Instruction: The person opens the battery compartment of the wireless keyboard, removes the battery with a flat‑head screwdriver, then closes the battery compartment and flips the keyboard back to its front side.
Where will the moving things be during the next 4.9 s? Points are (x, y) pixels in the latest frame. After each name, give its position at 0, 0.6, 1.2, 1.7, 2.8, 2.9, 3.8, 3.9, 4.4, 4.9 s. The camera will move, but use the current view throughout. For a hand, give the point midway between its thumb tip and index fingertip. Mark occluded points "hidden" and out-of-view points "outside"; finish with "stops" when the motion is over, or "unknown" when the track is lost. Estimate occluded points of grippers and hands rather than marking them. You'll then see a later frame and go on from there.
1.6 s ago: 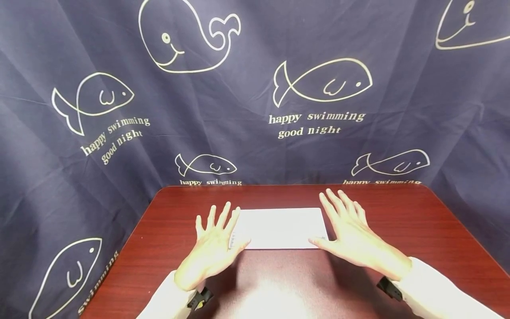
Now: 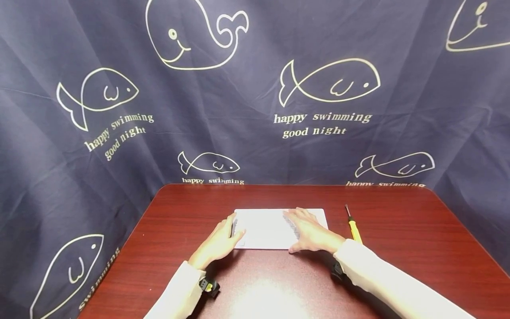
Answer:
white wireless keyboard: (280, 229) (280, 228) (280, 223) (280, 220) (262, 213) (261, 212) (257, 212) (257, 213) (262, 212) (267, 211)
left hand: (244, 222) (246, 221) (243, 214) (242, 210) (232, 185) (233, 184) (247, 185) (249, 185) (258, 189) (264, 196)
right hand: (291, 233) (290, 231) (293, 227) (293, 224) (277, 220) (276, 221) (269, 219) (269, 215) (273, 200) (276, 194)

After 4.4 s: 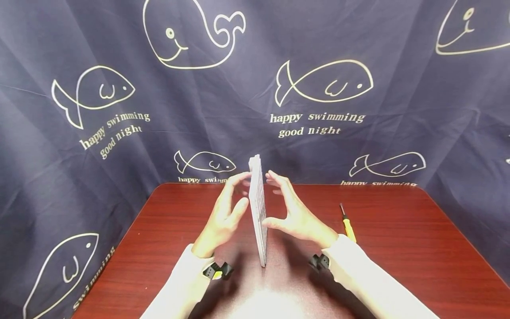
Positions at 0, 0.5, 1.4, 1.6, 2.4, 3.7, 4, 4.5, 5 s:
white wireless keyboard: (258, 208) (264, 208) (270, 208) (273, 208) (285, 210) (286, 220) (284, 222) (283, 226) (283, 234)
left hand: (255, 187) (261, 194) (263, 206) (267, 210) (276, 228) (263, 233) (260, 234) stops
right hand: (269, 198) (272, 192) (280, 180) (284, 179) (308, 180) (330, 204) (328, 208) (326, 222) (325, 234)

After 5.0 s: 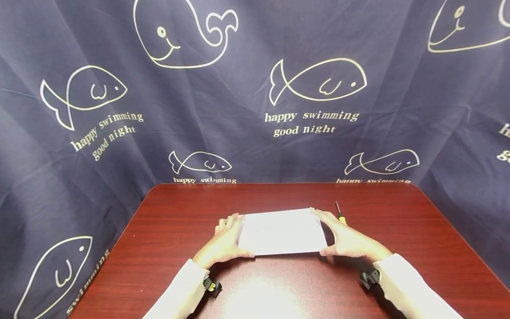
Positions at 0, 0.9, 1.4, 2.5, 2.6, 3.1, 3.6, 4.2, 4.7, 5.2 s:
small white battery cover: hidden hidden hidden (302, 218) (302, 218) (299, 215) (298, 208) stops
left hand: (255, 236) (255, 237) (245, 235) (244, 236) unknown
right hand: (321, 233) (315, 233) (307, 219) (306, 219) (306, 218) (305, 215) (303, 208) (302, 205) (318, 202) (341, 217)

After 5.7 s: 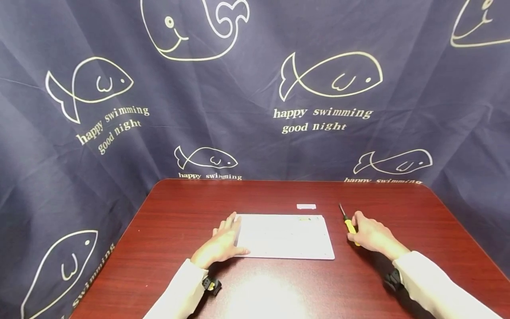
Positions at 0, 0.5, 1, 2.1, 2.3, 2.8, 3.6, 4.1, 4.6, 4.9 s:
yellow-handled flat-head screwdriver: (348, 224) (355, 212) (345, 204) (317, 201) (320, 202) (332, 201) (345, 201) (352, 224) (353, 224) (351, 219)
right hand: (357, 232) (368, 212) (354, 198) (322, 192) (330, 190) (348, 192) (359, 201) (361, 234) (360, 234) (356, 222)

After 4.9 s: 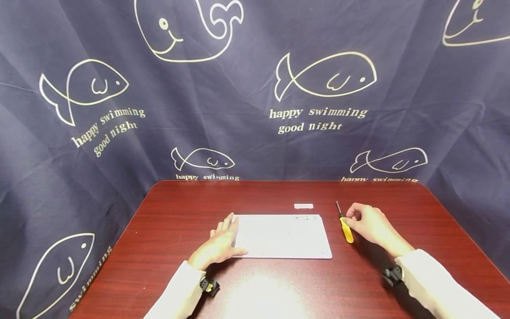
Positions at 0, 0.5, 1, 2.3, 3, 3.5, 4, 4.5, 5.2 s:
green and black battery: (302, 218) (302, 218) (302, 218) (302, 218) (300, 220) (300, 219) (302, 213) (277, 200) (238, 201)
left hand: (247, 235) (247, 235) (247, 236) (303, 225) (303, 221) (304, 221) (306, 214) (283, 201) (246, 196)
right hand: (352, 220) (329, 226) (321, 236) (316, 238) stops

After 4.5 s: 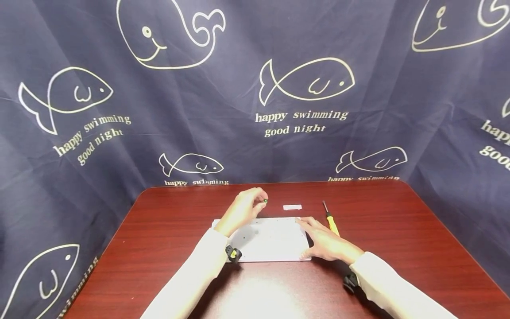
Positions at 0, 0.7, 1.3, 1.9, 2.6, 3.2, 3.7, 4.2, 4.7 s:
green and black battery: (264, 201) (227, 204) (221, 208) stops
left hand: (271, 202) (235, 199) (226, 204) (224, 206) (218, 205) (220, 235) (222, 240) stops

